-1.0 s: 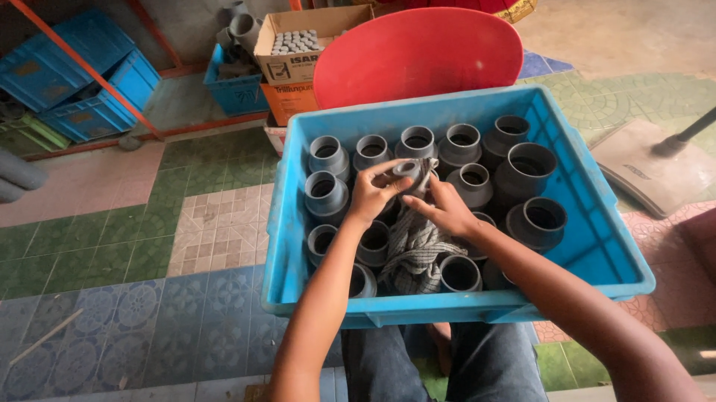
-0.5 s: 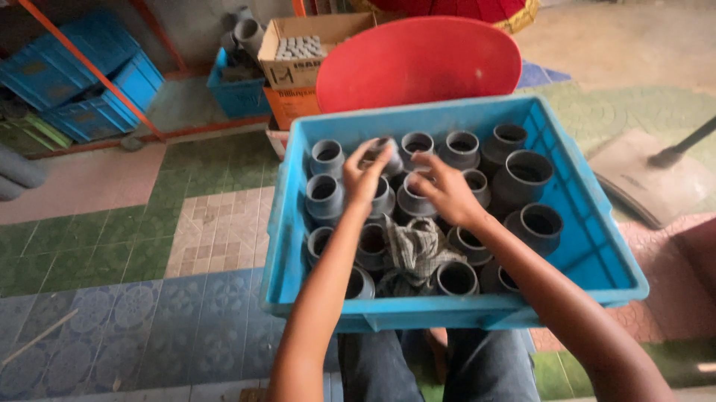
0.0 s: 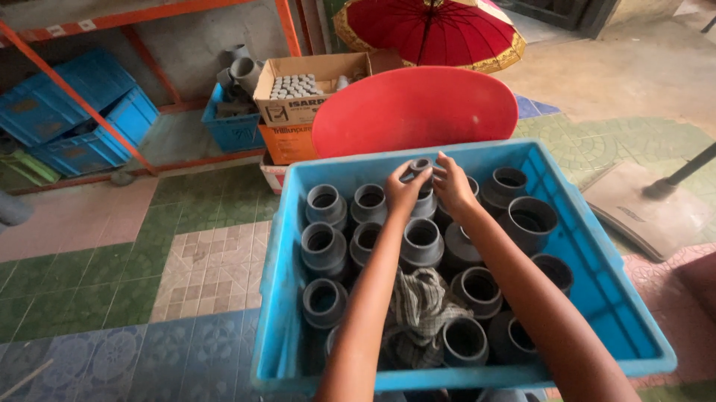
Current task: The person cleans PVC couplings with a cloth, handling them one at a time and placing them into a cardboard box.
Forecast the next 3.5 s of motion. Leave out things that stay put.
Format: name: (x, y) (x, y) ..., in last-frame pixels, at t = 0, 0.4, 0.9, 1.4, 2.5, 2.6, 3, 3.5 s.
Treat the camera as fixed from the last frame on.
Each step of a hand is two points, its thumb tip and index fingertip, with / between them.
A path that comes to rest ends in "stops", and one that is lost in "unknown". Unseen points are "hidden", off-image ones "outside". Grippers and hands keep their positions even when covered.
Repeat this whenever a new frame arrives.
left hand: (435, 166)/(416, 157) (423, 171)/(411, 168) (350, 175)/(364, 166) (320, 140)/(336, 126) (323, 272)/(280, 225) (319, 301)/(253, 259) outside outside
right hand: (439, 152)/(435, 159) (420, 164)/(420, 178) (434, 165)/(433, 165) (415, 224)/(417, 201) (329, 299)/(321, 275) (301, 340)/(286, 296) outside outside

